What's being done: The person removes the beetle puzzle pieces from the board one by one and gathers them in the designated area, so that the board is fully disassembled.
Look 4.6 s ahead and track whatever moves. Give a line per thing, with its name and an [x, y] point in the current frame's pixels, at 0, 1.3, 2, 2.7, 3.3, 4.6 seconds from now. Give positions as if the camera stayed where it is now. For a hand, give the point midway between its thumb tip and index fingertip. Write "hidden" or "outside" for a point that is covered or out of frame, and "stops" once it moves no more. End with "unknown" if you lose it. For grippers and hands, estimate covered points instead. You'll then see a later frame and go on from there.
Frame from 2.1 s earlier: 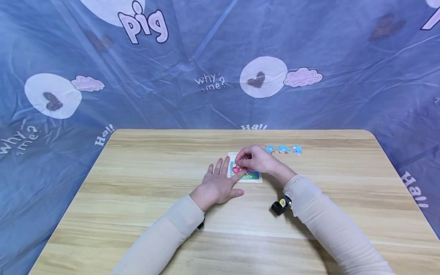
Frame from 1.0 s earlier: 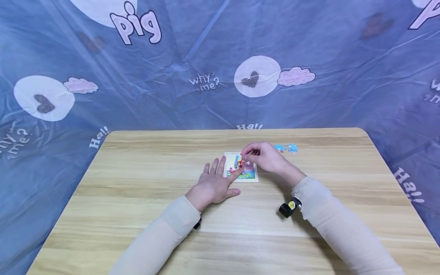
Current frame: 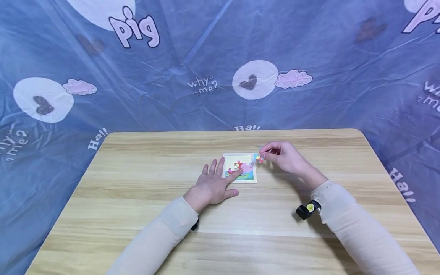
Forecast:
right hand: [266, 156] [272, 158] [272, 159] [267, 161] [253, 158] [243, 163]

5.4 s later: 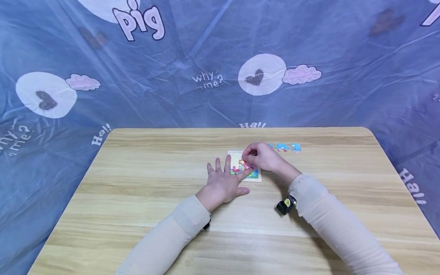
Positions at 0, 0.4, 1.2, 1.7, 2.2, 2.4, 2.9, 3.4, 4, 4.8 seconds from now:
red and yellow puzzle piece: [243, 163] [243, 163] [247, 158] [254, 156] [265, 157] [268, 158] [277, 159] [285, 160] stops
right hand: [248, 159] [245, 158] [253, 151] [260, 150] [270, 151] [273, 151] [284, 152] [291, 153] stops

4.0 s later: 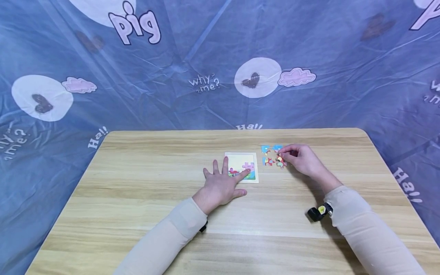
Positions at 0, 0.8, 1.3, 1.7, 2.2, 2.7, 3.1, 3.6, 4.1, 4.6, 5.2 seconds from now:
right hand: [286, 155] [286, 154] [287, 154] [286, 154] [277, 157] [260, 163] [254, 165] [253, 163] [253, 163] [254, 164] [255, 167]

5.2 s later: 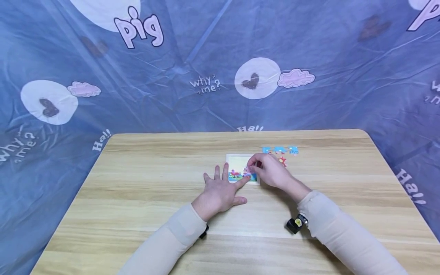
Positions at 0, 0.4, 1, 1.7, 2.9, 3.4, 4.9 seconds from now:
pink puzzle piece: [250, 170] [249, 169] [250, 165] [264, 160] [285, 161] [291, 162] [293, 161]
right hand: [254, 168] [254, 167] [254, 161] [267, 157] [291, 157] [297, 158] [298, 158]

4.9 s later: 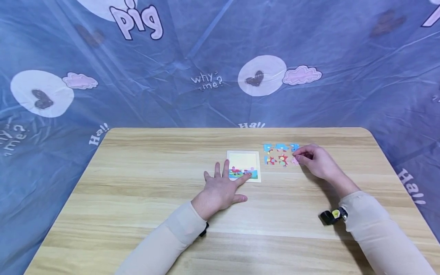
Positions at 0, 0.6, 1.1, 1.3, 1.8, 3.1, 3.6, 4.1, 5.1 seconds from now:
right hand: [301, 157] [300, 159] [301, 159] [300, 159] [302, 155] [247, 165] [240, 167] stops

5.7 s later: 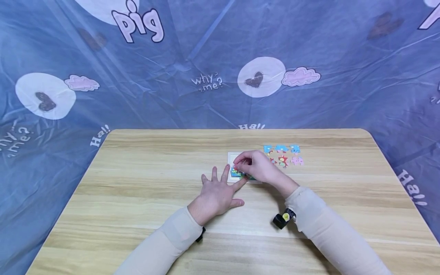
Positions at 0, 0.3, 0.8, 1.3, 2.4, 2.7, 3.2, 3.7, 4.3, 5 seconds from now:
green, blue and red puzzle piece: [236, 173] [240, 172] [253, 170] [264, 171] [270, 174] [270, 174] [271, 176] [270, 178] [270, 178] hidden
right hand: [239, 168] [244, 166] [256, 165] [268, 167] [276, 170] [276, 169] [276, 171] [275, 172] [268, 169] [257, 168]

